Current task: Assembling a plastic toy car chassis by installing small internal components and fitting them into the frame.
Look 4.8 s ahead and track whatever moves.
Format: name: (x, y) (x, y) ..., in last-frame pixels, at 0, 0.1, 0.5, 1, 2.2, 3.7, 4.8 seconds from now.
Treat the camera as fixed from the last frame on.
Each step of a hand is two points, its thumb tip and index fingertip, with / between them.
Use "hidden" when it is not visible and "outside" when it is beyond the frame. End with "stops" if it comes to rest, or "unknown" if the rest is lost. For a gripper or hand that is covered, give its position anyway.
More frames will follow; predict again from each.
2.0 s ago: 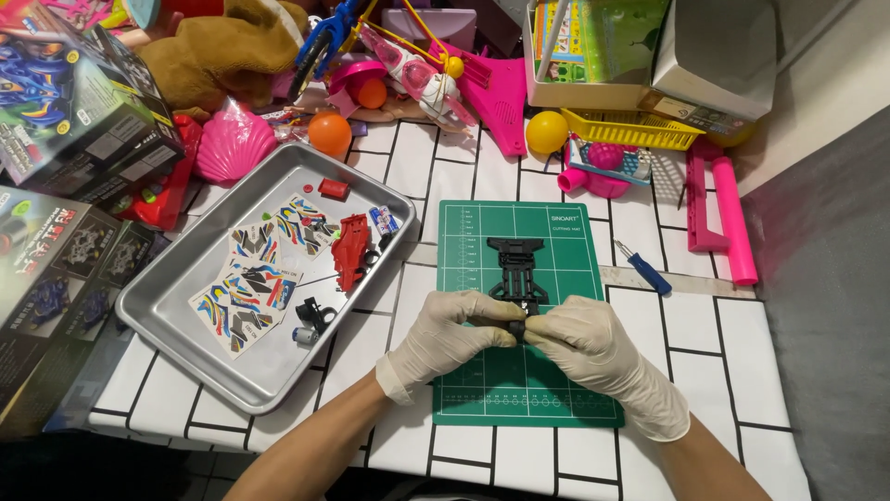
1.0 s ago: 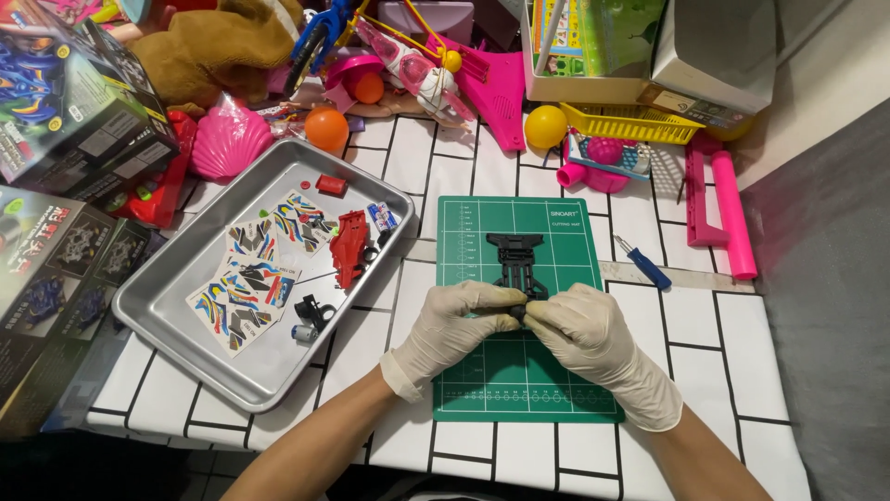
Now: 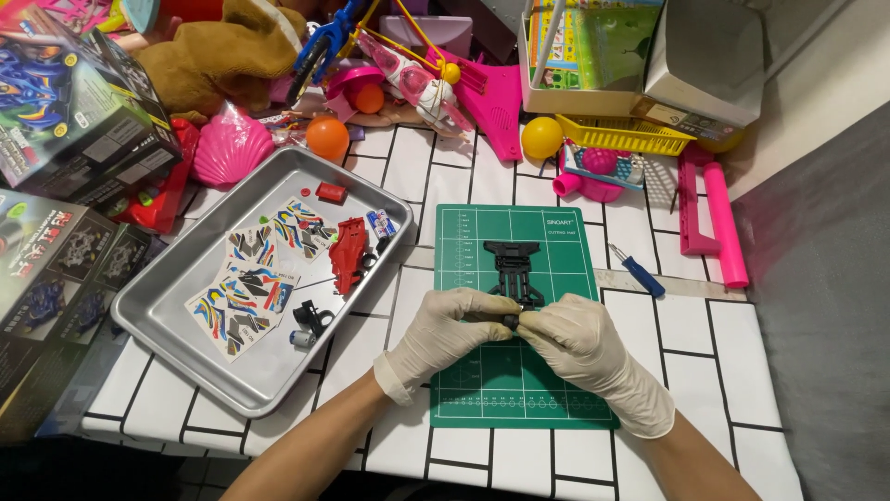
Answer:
black toy wheel with axle: (510, 321) (512, 318) (517, 317) (511, 320) (511, 325) (513, 309) (502, 297)
left hand: (516, 335)/(516, 302) (520, 332)/(518, 296) (521, 328)/(518, 295) (515, 331)/(510, 305) (507, 338)/(506, 316) (511, 321)/(515, 285) (499, 305)/(507, 283)
right hand: (521, 321)/(517, 327) (522, 319)/(522, 325) (525, 318)/(525, 321) (522, 320)/(521, 325) (516, 325)/(520, 331) (519, 319)/(524, 313) (541, 312)/(542, 299)

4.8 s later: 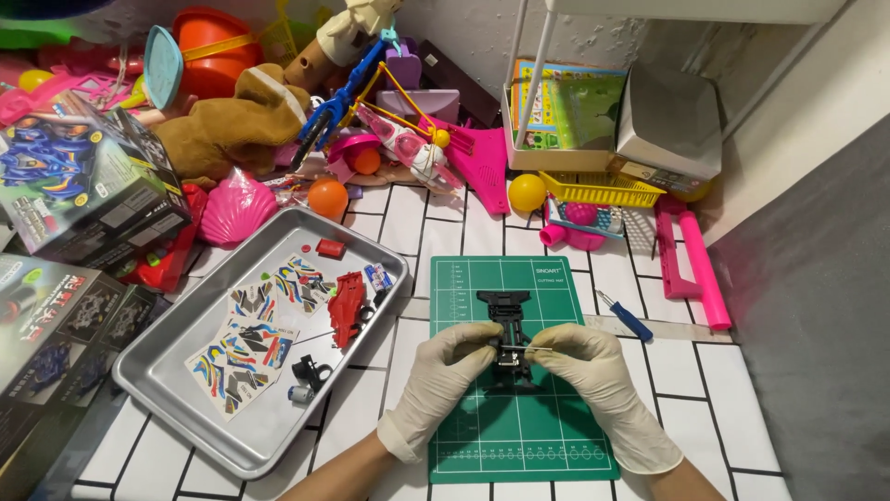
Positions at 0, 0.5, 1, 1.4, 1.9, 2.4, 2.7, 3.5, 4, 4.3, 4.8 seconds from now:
black toy wheel with axle: (495, 344) (557, 307) stops
thin metal axle rod: (311, 337) (311, 337) (311, 337) (311, 337) (311, 337) (311, 337) (319, 332) (403, 338) (508, 375) (513, 368) (513, 364)
left hand: (492, 351)/(499, 330) (487, 349)/(495, 326) (499, 366)/(513, 355) (498, 366)/(510, 356) (422, 324)/(431, 308) (309, 338)/(316, 331) (314, 340)/(316, 330) (378, 350)/(390, 339) (496, 377)/(486, 375) (501, 377)/(497, 378) (307, 357)/(323, 333)
right hand: (534, 357)/(534, 344) (577, 306)/(574, 298) (560, 298)/(556, 294) (558, 302)/(558, 296) (585, 300)/(582, 283) (582, 306)/(576, 296) (583, 305)/(576, 296) (540, 343)/(532, 340) (505, 393)/(507, 374) (512, 379)/(515, 378) (525, 365)/(523, 366)

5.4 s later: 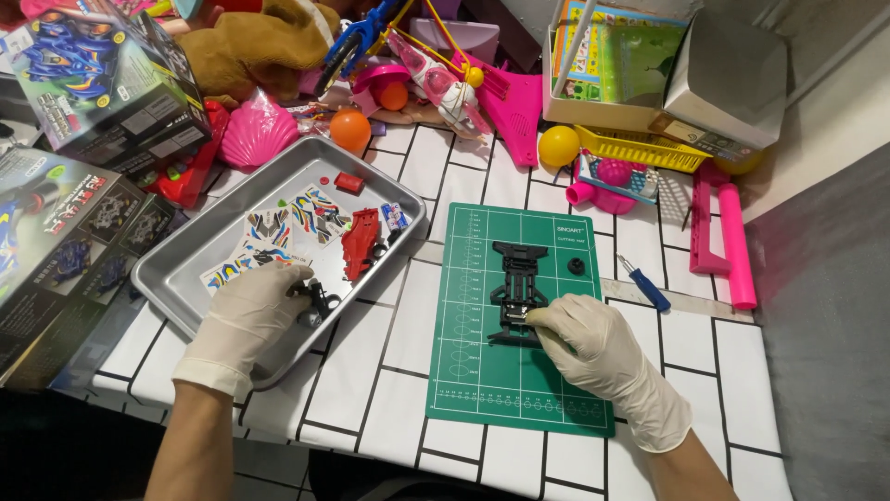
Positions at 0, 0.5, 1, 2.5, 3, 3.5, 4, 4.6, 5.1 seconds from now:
small black toy wheel: (298, 289) (375, 276) (512, 294) (512, 315) (511, 315) (510, 319) (513, 324) (511, 316) (509, 316)
left hand: (304, 294)/(311, 273) (384, 282)/(393, 256) (519, 310)/(519, 279) (515, 330)/(518, 303) (516, 329)/(519, 301) (513, 329)/(519, 305) (515, 330)/(522, 311) (515, 324)/(518, 297) (512, 321)/(517, 295)

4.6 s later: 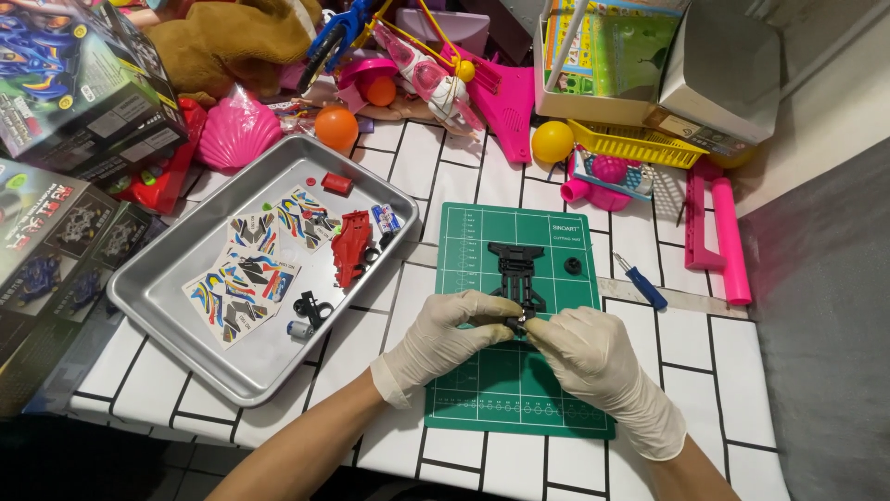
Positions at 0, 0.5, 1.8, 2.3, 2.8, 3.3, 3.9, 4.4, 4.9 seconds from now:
left hand: (518, 332)/(519, 304) (514, 329)/(518, 302) (517, 334)/(522, 307) (509, 337)/(518, 316) stops
right hand: (535, 329)/(526, 327) (532, 331)/(520, 326) (528, 331)/(516, 328) (530, 331)/(526, 330) (527, 335)/(517, 343) (526, 336)/(523, 333) stops

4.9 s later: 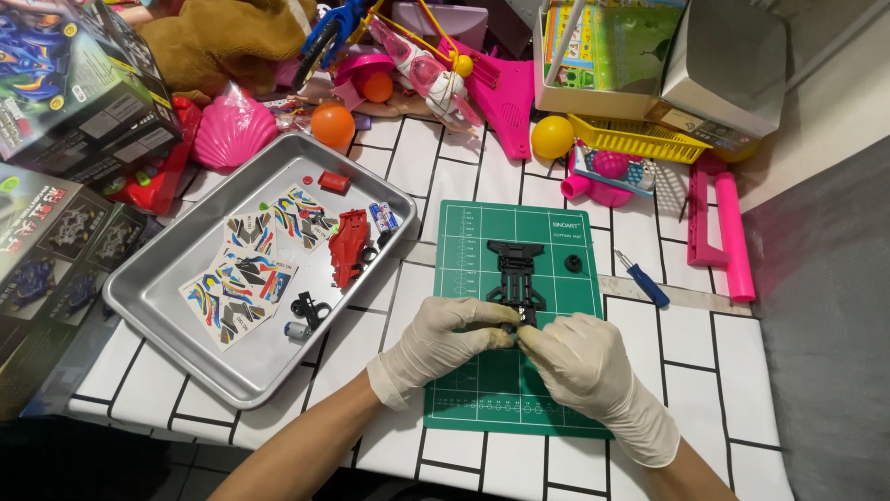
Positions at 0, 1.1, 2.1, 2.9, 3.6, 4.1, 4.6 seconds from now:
small black toy wheel: (508, 328) (509, 335) (505, 334) (507, 332) (515, 330) (518, 328) (525, 323)
left hand: (508, 345)/(514, 316) (507, 349)/(515, 321) (506, 353)/(514, 321) (508, 350)/(514, 318) (454, 303)/(458, 278) (328, 303)/(332, 294) (313, 287)/(320, 277)
right hand: (525, 336)/(522, 333) (519, 342)/(519, 338) (518, 343)/(515, 341) (518, 338)/(518, 332) (526, 334)/(529, 330) (534, 328)/(532, 327) (536, 323)/(537, 323)

